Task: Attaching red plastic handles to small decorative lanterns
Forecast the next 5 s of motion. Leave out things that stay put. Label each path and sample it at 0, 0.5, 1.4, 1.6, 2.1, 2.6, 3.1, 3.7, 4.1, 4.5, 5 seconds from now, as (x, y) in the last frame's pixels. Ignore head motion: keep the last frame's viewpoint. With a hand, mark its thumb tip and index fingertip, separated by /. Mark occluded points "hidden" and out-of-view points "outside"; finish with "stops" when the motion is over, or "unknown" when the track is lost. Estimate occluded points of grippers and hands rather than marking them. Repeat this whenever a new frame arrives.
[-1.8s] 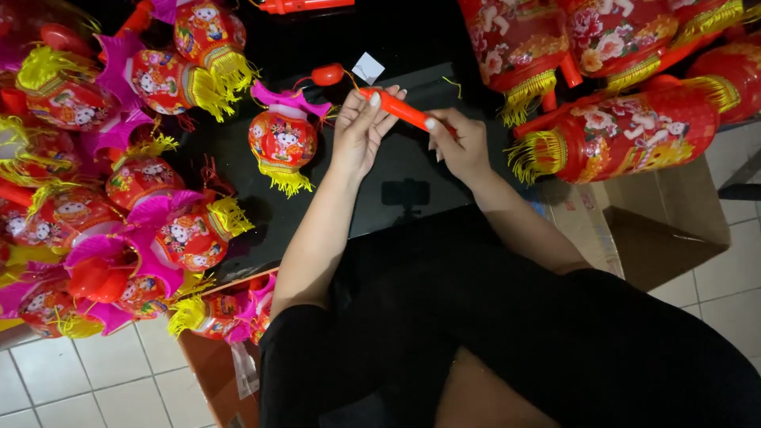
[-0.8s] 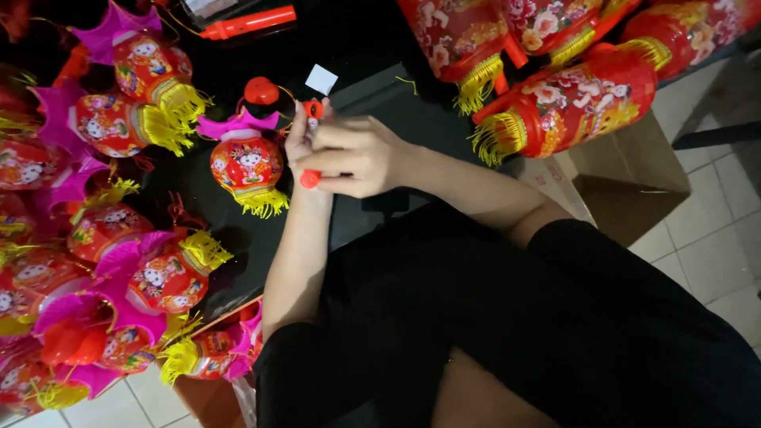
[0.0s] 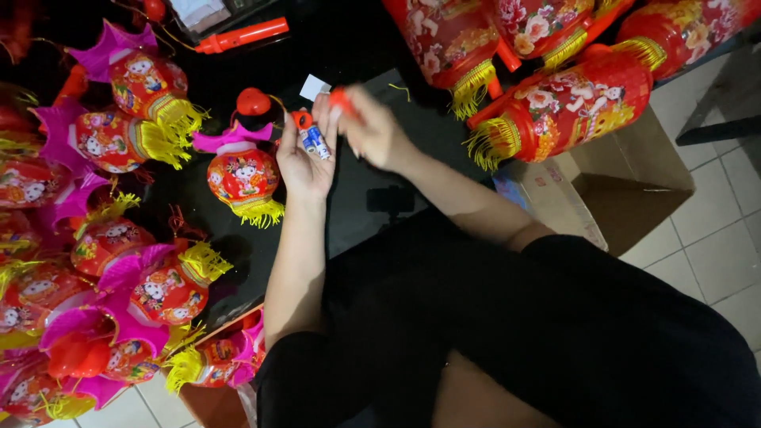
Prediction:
red plastic lantern handle: (346, 107) (328, 124) (337, 82) (332, 82) (333, 122) (322, 129) (316, 122) (318, 118) stops
blue and white battery: (312, 144) (317, 133) (313, 82) (312, 71) (324, 75) stops
blue and white battery: (320, 144) hidden hidden hidden (345, 83) stops
left hand: (288, 112)/(307, 110) (293, 113)/(307, 101) (278, 111)/(292, 109) (294, 107)/(305, 109) (285, 118)/(294, 106) (277, 121)/(282, 102) (278, 118)/(280, 103) (292, 117)/(284, 96) stops
right hand: (340, 115)/(334, 110) (310, 145)/(313, 105) (342, 90)/(338, 71) (330, 93)/(324, 60) (339, 139)/(329, 114) (336, 139)/(335, 125) (333, 129)/(326, 118) (340, 121)/(334, 119) (339, 114)/(336, 118) (339, 130)/(330, 115) (346, 112)/(340, 122)

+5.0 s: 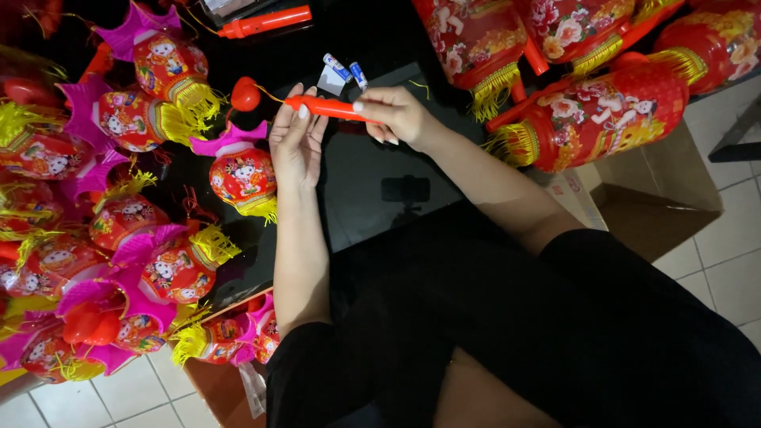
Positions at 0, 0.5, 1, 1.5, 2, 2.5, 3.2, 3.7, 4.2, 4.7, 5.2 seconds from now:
right hand: (358, 105)/(352, 115) (357, 104)/(355, 115) (350, 119)/(343, 104) (359, 96)/(372, 121) (350, 120)/(346, 104) (353, 112)/(354, 131) (347, 134)/(345, 105) (352, 110)/(342, 103) (349, 119)/(351, 107) (348, 129)/(352, 110) (353, 112)/(347, 103)

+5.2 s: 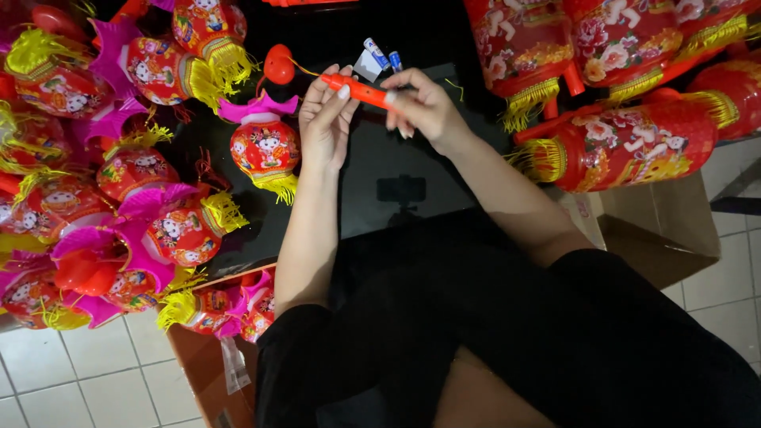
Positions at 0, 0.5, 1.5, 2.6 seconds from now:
red plastic lantern handle: (367, 95) (366, 98) (393, 80) (422, 201)
small red lantern with pink top: (265, 147) (265, 147) (271, 131) (373, 204)
left hand: (346, 92)/(338, 69) (344, 93)/(335, 70) (339, 165)/(342, 156) (382, 252)/(357, 215)
right hand: (388, 99)/(383, 89) (383, 109)/(376, 99) (399, 89)/(384, 82) (418, 207)/(403, 193)

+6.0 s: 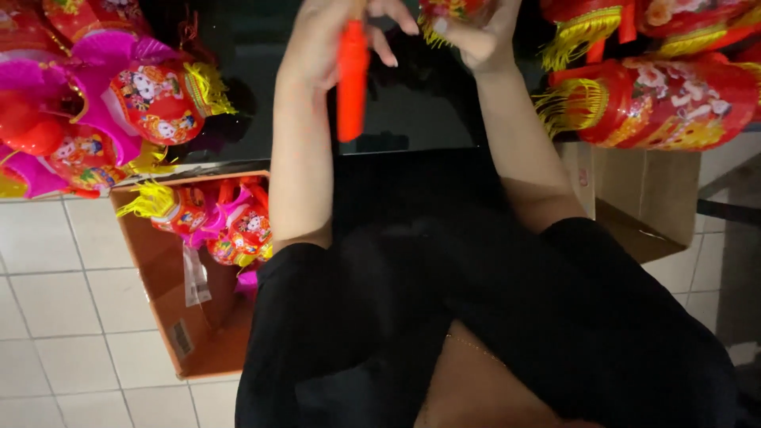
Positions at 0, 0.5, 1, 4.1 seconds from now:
red plastic lantern handle: (351, 81) (373, 57) outside outside
left hand: outside/(394, 3) outside/(404, 18) (384, 5)/(346, 29) outside

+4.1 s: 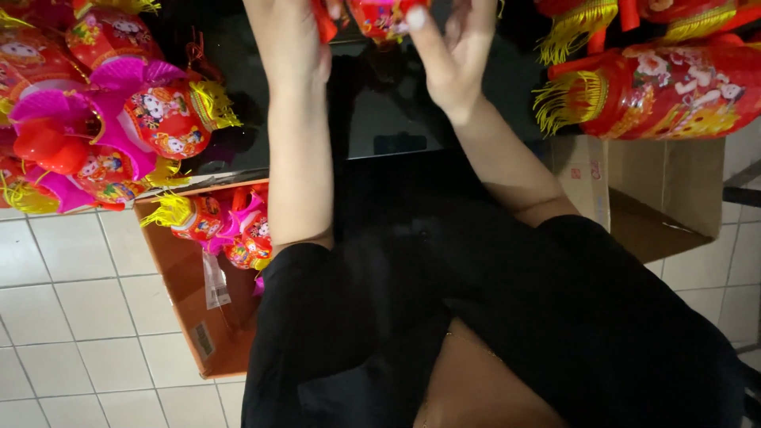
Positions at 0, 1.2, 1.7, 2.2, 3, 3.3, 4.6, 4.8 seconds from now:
red plastic lantern handle: (323, 21) outside outside outside outside outside (450, 68) (464, 83)
small red lantern with pink top: (386, 14) (348, 3) (388, 70) (325, 10) (353, 21) (346, 26) (371, 84) (383, 117)
left hand: outside (265, 35)/outside (318, 55)/(330, 29) (295, 26)/(323, 5) (340, 66)/(367, 37) (334, 61)/(360, 27) (375, 104)/(368, 95) (391, 128)/(380, 136)

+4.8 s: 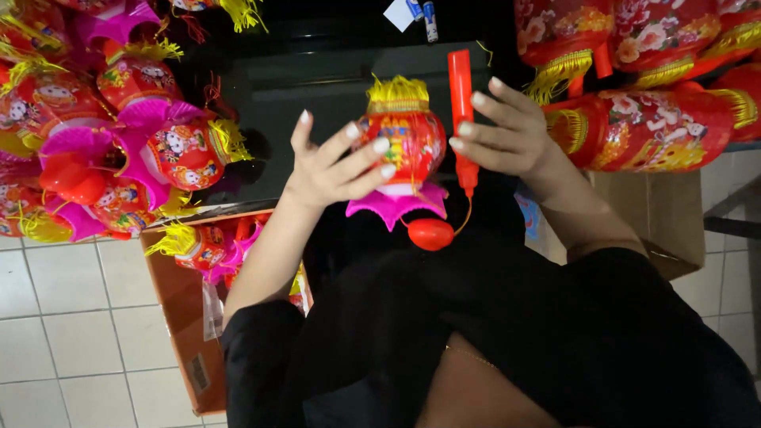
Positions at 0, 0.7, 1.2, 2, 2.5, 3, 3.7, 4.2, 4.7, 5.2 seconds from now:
red plastic lantern handle: (464, 119) (441, 138) (441, 86) (439, 51) (426, 63) (416, 53) (413, 43) (411, 37) stops
small red lantern with pink top: (401, 145) (396, 140) (355, 82) outside stops
left hand: (396, 158)/(388, 165) (365, 149)/(380, 147) (366, 117)/(316, 79) (409, 44)/(401, 16) (419, 50)/(427, 31) (400, 39)/(402, 26) (380, 26)/(384, 16) (378, 24)/(381, 15) stops
right hand: (452, 137)/(453, 141) (444, 140)/(432, 121) (437, 79)/(422, 80) (442, 46)/(425, 45) (430, 64)/(417, 70) (420, 68)/(419, 54) (430, 63)/(440, 49) (450, 47)/(440, 43) (450, 50)/(440, 31) (451, 45)/(440, 39)

